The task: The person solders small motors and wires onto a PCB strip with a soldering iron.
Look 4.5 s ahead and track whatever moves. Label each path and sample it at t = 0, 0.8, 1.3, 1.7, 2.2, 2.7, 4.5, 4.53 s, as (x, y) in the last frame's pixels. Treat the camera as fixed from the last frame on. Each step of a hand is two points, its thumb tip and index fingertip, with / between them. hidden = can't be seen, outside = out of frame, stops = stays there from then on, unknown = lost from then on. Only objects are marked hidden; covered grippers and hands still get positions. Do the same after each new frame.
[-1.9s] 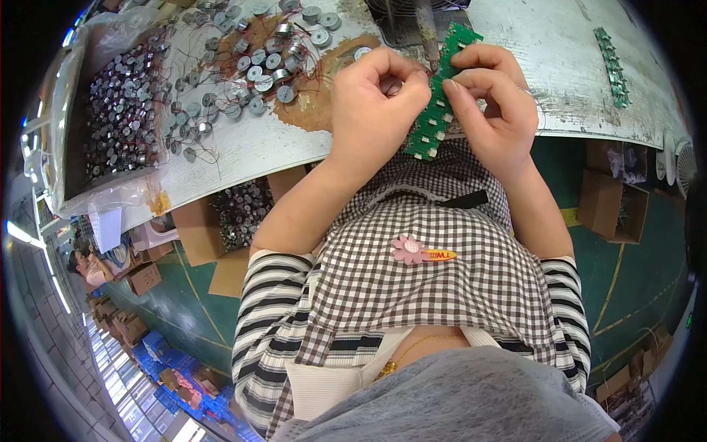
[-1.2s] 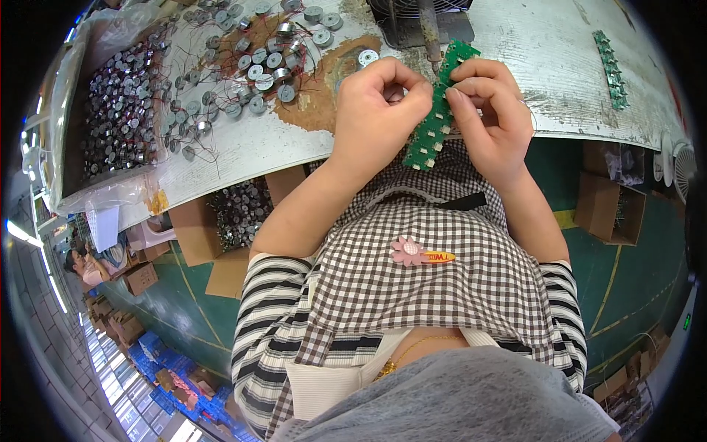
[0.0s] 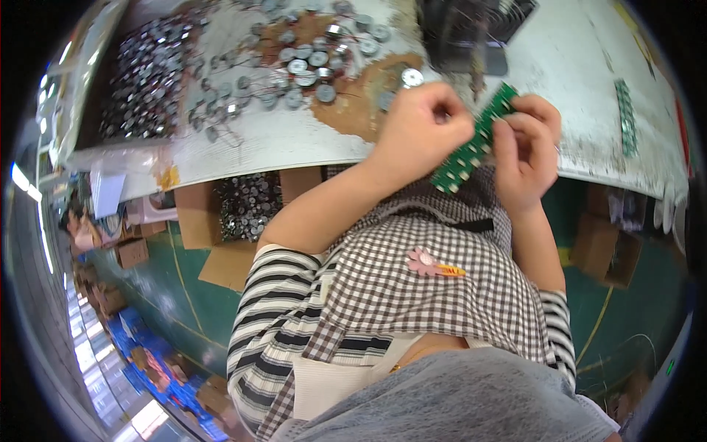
green PCB strip with wired motors: (476, 138) (483, 142) (496, 137) (475, 139) (456, 142) (460, 136) (464, 144) (463, 142)
small silver motor with wires: hidden (347, 25) (298, 4) (410, 78) (416, 78) stops
left hand: (466, 120)/(459, 121) (333, 22)/(336, 17) outside (436, 107)/(437, 109) (449, 122)/(442, 121) (449, 118)/(441, 114) (467, 118)/(459, 116) (466, 117)/(459, 115)
right hand: (495, 120)/(503, 118) (515, 110)/(516, 115) (523, 104)/(523, 111) (507, 109)/(511, 111) (480, 127)/(487, 124) (485, 129)/(491, 126) stops

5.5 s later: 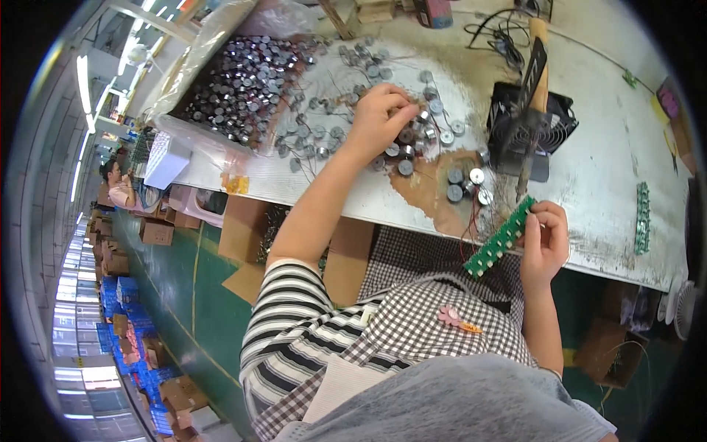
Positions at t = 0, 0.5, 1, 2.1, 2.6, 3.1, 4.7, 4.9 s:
green PCB strip with wired motors: (500, 238) (498, 242) (491, 239) (495, 240) (492, 242) (491, 242) (463, 217) (465, 227)
small silver motor with wires: (421, 116) (479, 179) (489, 158) (489, 163) (488, 163) (487, 162) hidden hidden
left hand: (414, 112)/(411, 112) (484, 201)/(483, 197) (495, 205)/(495, 206) (505, 214)/(502, 214) (506, 208)/(501, 209) (506, 208)/(500, 209) (449, 186)/(456, 180) (440, 188)/(449, 199)
right hand: (532, 219)/(534, 221) (530, 219)/(531, 222) (520, 225)/(525, 223) (519, 223)/(526, 223) (520, 222)/(527, 220) (519, 220)/(526, 221) (512, 239)/(509, 226) (480, 200)/(476, 198)

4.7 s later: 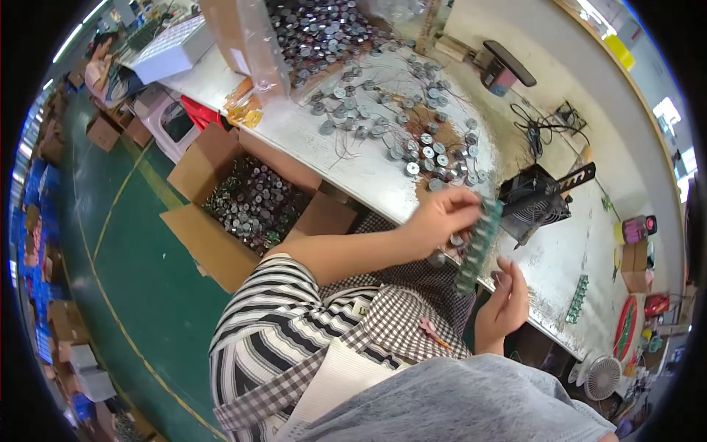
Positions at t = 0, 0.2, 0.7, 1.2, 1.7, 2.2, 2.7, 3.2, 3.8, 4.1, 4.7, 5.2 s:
green PCB strip with wired motors: (479, 243) (478, 251) (459, 230) (464, 225) (463, 219) (463, 215) (463, 201) (464, 219) hidden hidden hidden hidden
green PCB strip: (577, 299) (577, 299) (577, 299) (577, 299) (577, 299) (577, 299) (577, 299) (577, 299) (577, 299) (577, 299) (507, 272) (498, 272)
left hand: (480, 215)/(484, 213) (478, 214)/(478, 225) (456, 200)/(460, 214) (460, 209)/(467, 217) (458, 201)/(467, 208) (460, 221)/(472, 218) (455, 198)/(466, 206) (452, 242)/(448, 249) (299, 200)/(299, 197) (410, 276)/(425, 272) (508, 288)/(505, 300) (489, 283)/(481, 277)
right hand: (506, 273)/(507, 263) (497, 235)/(490, 233) (474, 220)/(476, 224) (486, 213)/(486, 217) (465, 227)/(467, 225) (486, 210)/(482, 210) (468, 224)/(467, 228) (474, 235)/(472, 235) (481, 261)/(480, 254) (563, 293)/(568, 293) (512, 303)/(516, 308) (495, 292)/(498, 289)

